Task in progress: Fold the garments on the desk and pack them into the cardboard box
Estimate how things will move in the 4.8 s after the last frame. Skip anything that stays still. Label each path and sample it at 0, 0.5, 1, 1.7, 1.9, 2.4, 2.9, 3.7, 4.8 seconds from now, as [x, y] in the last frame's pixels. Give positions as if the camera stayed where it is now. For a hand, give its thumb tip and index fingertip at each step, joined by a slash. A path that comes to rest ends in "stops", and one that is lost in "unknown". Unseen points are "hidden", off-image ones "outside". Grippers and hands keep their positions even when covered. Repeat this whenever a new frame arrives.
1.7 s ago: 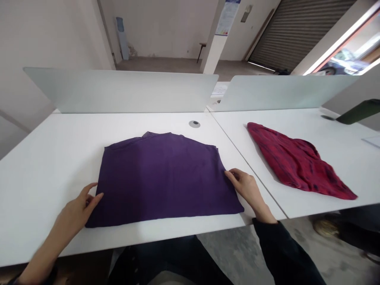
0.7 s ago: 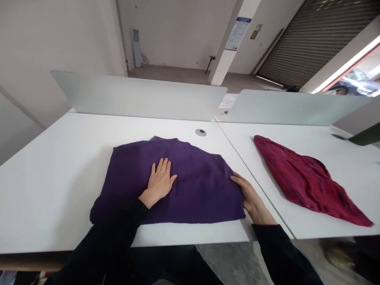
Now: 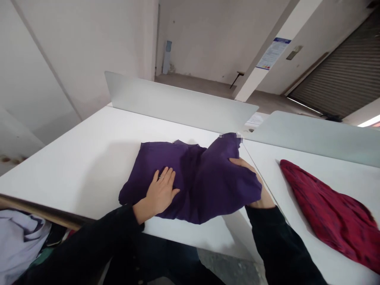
purple garment: [190, 180] [162, 181] [161, 178] [156, 182] [157, 181] [155, 180] [156, 182] [156, 186] [156, 200]
left hand: [177, 188]/[174, 173] [147, 217]/[143, 197] [148, 221]/[142, 201] [155, 213]/[163, 208] [165, 216]/[172, 210] [175, 223]/[178, 226] [170, 226]/[175, 225] [132, 217]/[137, 211] [119, 251]/[130, 241]
right hand: [226, 162]/[219, 158] [158, 156]/[160, 152] [134, 166]/[138, 157] [179, 143]/[180, 140] [179, 144]/[179, 142] [178, 145]/[176, 146] [179, 148]/[180, 145] [179, 167]/[183, 170] [163, 163]/[167, 160]

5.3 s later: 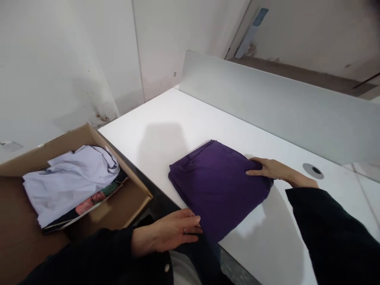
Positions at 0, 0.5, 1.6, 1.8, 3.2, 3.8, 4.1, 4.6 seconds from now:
purple garment: [218, 188] [217, 196] [11, 222] outside hidden hidden hidden hidden
left hand: [202, 221]/[201, 220] [197, 212]/[194, 197] unknown

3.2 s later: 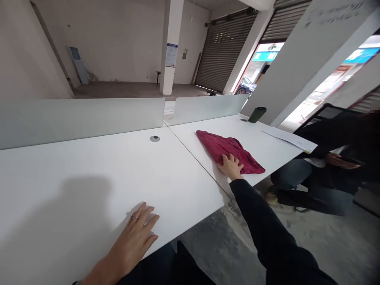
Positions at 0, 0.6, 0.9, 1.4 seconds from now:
red plaid shirt: [229, 153] [201, 193] [205, 215] [177, 257]
left hand: [153, 232]/[160, 221] [192, 229]/[199, 219] [184, 234]/[190, 235] [173, 225]/[170, 211]
right hand: [218, 163]/[220, 156] [212, 194]/[212, 187] [224, 202]/[221, 199] [196, 223]/[192, 222]

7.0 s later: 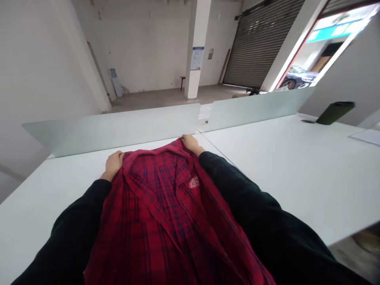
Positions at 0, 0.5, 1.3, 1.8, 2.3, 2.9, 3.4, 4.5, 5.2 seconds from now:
red plaid shirt: [166, 218] [174, 207] [178, 221] [183, 214] [183, 206] [182, 197] [183, 185] [186, 170] [187, 161]
left hand: [123, 154]/[124, 156] [133, 145]/[132, 148] [131, 180]/[130, 169] [123, 256]/[119, 230] [68, 240]/[73, 225] [97, 186]/[95, 174] [144, 126]/[143, 128] [167, 117]/[165, 115] [172, 113]/[168, 105]
right hand: [182, 139]/[182, 140] [186, 132]/[186, 132] [190, 182]/[188, 183] [189, 189]/[189, 193] [189, 182]/[190, 185] [188, 176]/[191, 178] [185, 169]/[190, 172] [189, 157]/[190, 159] [208, 236]/[195, 225]

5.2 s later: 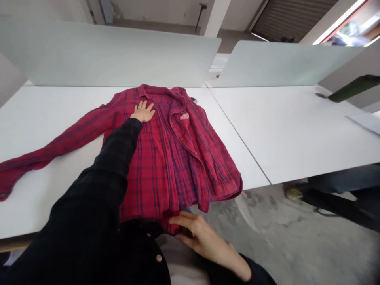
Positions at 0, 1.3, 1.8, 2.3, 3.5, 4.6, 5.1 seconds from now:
red plaid shirt: [163, 154] [170, 145] [172, 143] [171, 146] [166, 133] [157, 131] [157, 132]
left hand: [154, 110]/[151, 104] [189, 93]/[180, 90] [182, 80]/[181, 80] [161, 78]/[162, 78] [176, 101]/[179, 98] [184, 169]/[186, 156] unknown
right hand: [177, 236]/[165, 223] [196, 194]/[198, 203] [197, 192]/[198, 198] unknown

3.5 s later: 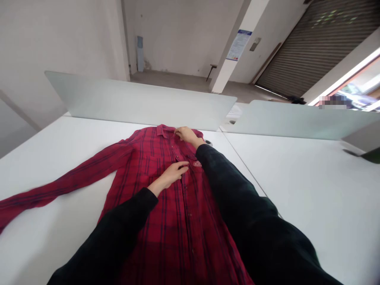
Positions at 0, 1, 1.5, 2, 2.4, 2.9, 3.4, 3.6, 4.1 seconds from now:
red plaid shirt: [173, 202] [164, 201] [161, 195] [163, 195] [166, 192] [167, 191] [170, 207] [170, 209] [169, 205]
left hand: [188, 168]/[190, 164] outside/[208, 260] unknown
right hand: [177, 133]/[174, 134] [176, 126]/[171, 126] [168, 128]/[165, 128] [183, 137]/[177, 135] [201, 199]/[195, 197] outside outside outside outside

